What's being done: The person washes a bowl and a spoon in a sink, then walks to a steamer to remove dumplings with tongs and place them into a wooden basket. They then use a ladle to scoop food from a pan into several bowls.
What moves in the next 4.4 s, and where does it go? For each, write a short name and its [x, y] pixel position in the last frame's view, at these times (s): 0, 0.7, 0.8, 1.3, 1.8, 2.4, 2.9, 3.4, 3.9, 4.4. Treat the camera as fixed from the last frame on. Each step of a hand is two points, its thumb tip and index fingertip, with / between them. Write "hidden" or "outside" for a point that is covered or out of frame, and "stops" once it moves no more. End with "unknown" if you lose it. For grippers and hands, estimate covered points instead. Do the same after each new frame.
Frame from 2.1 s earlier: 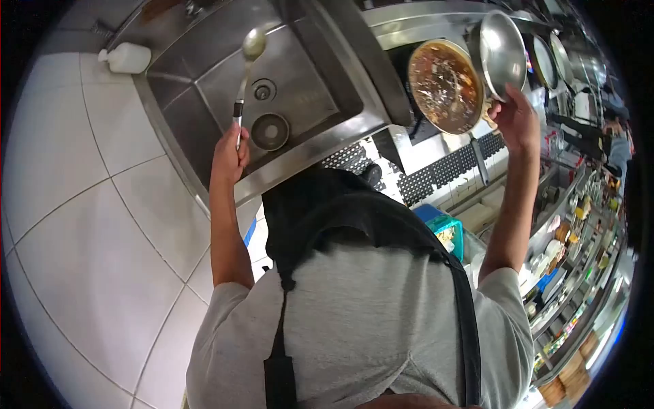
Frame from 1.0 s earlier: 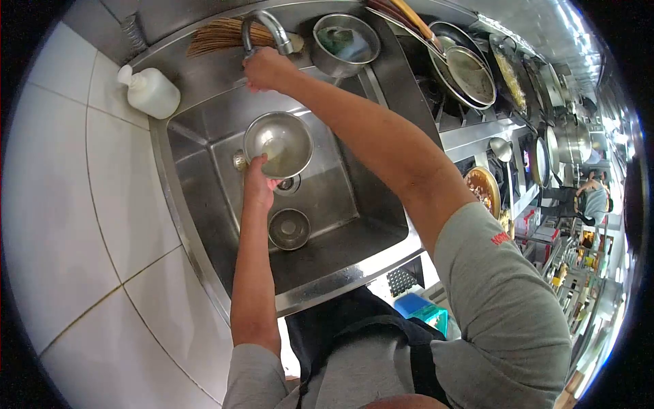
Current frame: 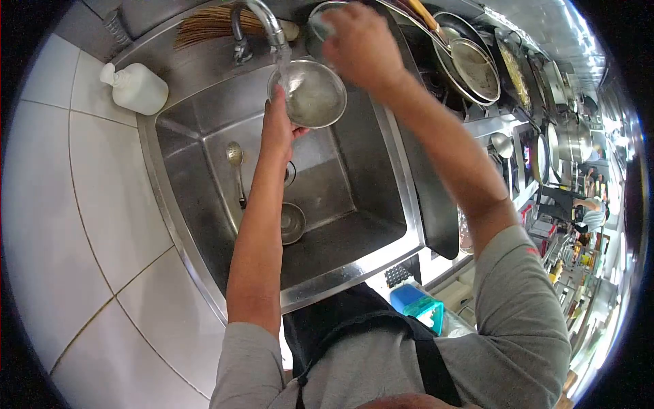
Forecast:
slotted steel spoon with black handle: [238, 174] [238, 174] [238, 174] [238, 174] [238, 174] [238, 174] [238, 174] [303, 177] [326, 178] [310, 169]
steel mixing bowl: [309, 94] [283, 163] [289, 172] [222, 159] [226, 156] [226, 156] hidden hidden hidden hidden
small steel bowl: [289, 223] [289, 223] [289, 223] [289, 223] [291, 193] [297, 190] [226, 149] stops
green scouring sponge: [323, 25] [279, 122] [271, 124] [296, 196] [292, 187] [284, 152] [298, 180] [313, 156] [301, 124] [318, 120]
left hand: [279, 87]/[292, 93] [267, 159]/[274, 159] [271, 162]/[275, 160] [227, 176]/[233, 180] [281, 190]/[291, 199] [278, 180]/[279, 187] [234, 170]/[231, 177] [304, 190]/[303, 197] [305, 184]/[310, 197] [294, 188]/[304, 203]
right hand: [333, 39]/[330, 17] [292, 144]/[277, 131] [276, 127]/[272, 116] [298, 178]/[290, 185] [292, 187]/[302, 172] [284, 157]/[283, 154] [304, 164]/[293, 169] [316, 146]/[313, 145] [306, 128]/[309, 112] [309, 106]/[300, 110]

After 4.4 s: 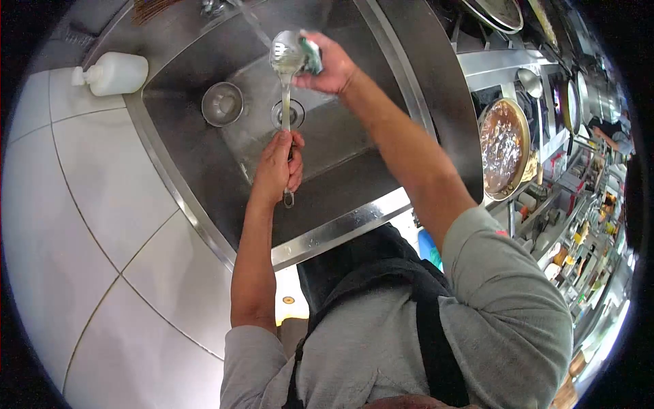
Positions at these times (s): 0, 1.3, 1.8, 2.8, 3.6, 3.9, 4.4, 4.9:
slotted steel spoon with black handle: [286, 107] [296, 147] [309, 108] [265, 89] [268, 54] [234, 47] [254, 71] [261, 65]
green scouring sponge: [310, 54] [282, 115] [314, 48] [311, 108] hidden hidden outside outside
faucet handle: [212, 8] [212, 8] [212, 8] [212, 8] [212, 8] [212, 8] [212, 8] [201, 17]
left hand: [285, 131]/[300, 145] [280, 173]/[267, 176] [316, 132]/[312, 139] [234, 38]/[256, 42] [255, 21]/[257, 14] [205, 17]/[210, 13] [257, 44]/[252, 37] [273, 36]/[270, 29]
right hand: [296, 41]/[288, 47] [299, 116]/[283, 110] [290, 52]/[295, 52] [293, 122]/[299, 112] [263, 49]/[274, 42] [263, 69]/[274, 76] [246, 13]/[242, 11] [196, 15]/[209, 2]

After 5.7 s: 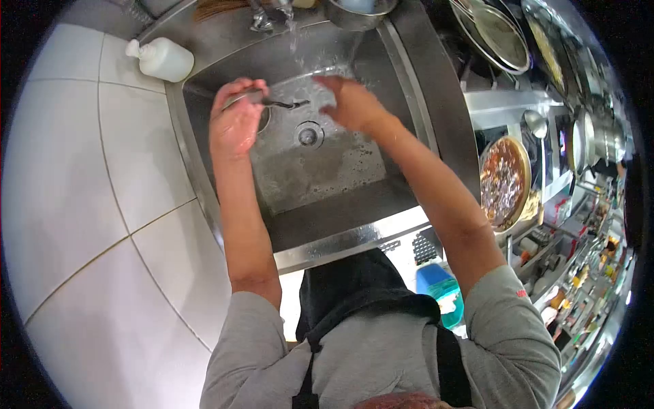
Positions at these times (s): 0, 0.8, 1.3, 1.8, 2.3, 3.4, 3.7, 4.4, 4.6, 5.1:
slotted steel spoon with black handle: [268, 101] [480, 322] [513, 360] [564, 299] [575, 268] [611, 244] [593, 251] hidden hidden hidden
left hand: [237, 102]/[236, 87] [448, 341]/[452, 327] [512, 374]/[505, 374] [567, 309]/[559, 310] [579, 268]/[574, 264] [559, 193]/[554, 191] [575, 196]/[573, 198] [563, 170]/[557, 169] [566, 167]/[561, 167] [567, 167]/[563, 167]
right hand: [322, 109]/[317, 76] [464, 347]/[464, 345] [482, 371]/[487, 366] [541, 316]/[548, 309] [568, 276]/[564, 278] [610, 246]/[611, 244] [598, 258]/[598, 258] [604, 217]/[600, 211] [595, 216]/[591, 213] [582, 226]/[578, 224]

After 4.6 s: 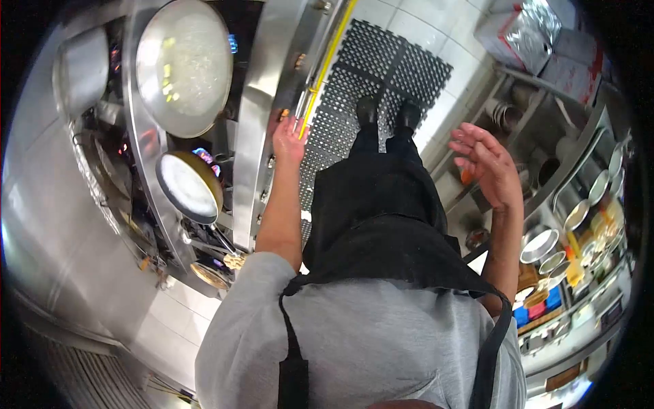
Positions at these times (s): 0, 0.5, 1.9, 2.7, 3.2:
left hand: [282, 119]/[289, 117] [281, 117]/[286, 119] [340, 146]/[342, 135] [357, 297]/[369, 270] unknown
right hand: [482, 142]/[465, 126] [465, 169]/[459, 160] [410, 314]/[411, 298] [425, 310]/[431, 307] [451, 260]/[460, 250]

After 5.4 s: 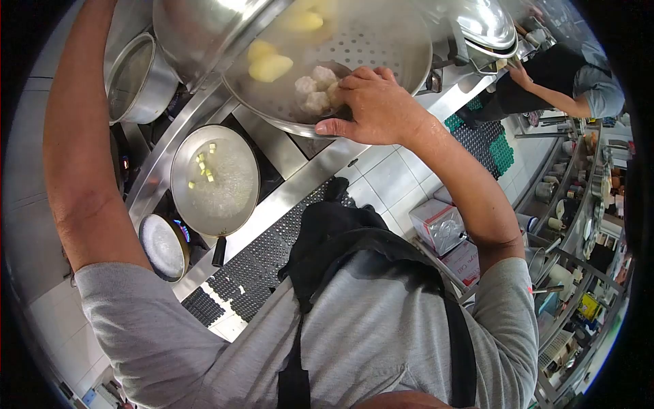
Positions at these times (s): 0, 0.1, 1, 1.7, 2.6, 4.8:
domed steel steamer lid: hidden [216, 31] [334, 24] [295, 22] [328, 34] [200, 37]
long metal tongs: hidden hidden hidden [506, 324] [519, 352] [450, 52]
small dark bamboo basket of dumplings: [327, 92] [327, 92] hidden hidden hidden [352, 69]

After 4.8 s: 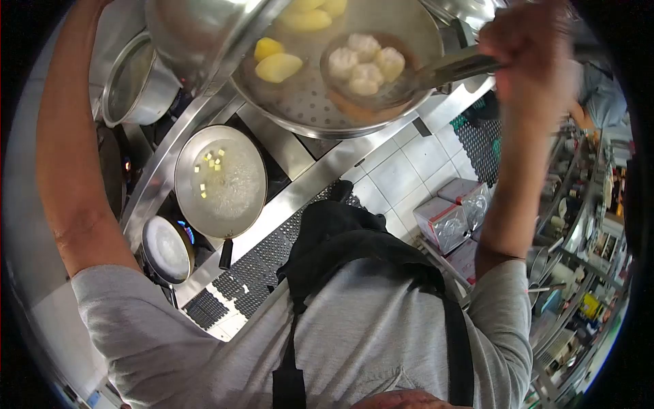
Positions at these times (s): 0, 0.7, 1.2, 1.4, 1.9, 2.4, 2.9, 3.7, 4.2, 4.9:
domed steel steamer lid: [206, 36] [435, 150] [417, 220] [409, 246] [387, 298] [387, 298] [387, 298] [387, 298] [361, 52] outside
long metal tongs: [475, 63] outside outside outside outside [409, 393] [383, 374] [400, 144] outside outside
small dark bamboo basket of dumplings: [367, 72] [474, 351] outside outside outside outside hidden hidden hidden hidden
light bamboo basket of white buns: [404, 395] [404, 395] [404, 395] [404, 395] [404, 395] [404, 395] [405, 394] [425, 406] [470, 329] [392, 30]
right hand: outside/[501, 15] outside outside outside outside [389, 407]/[395, 405] [398, 400]/[394, 398] outside [486, 353]/[484, 352] [446, 31]/[455, 40]

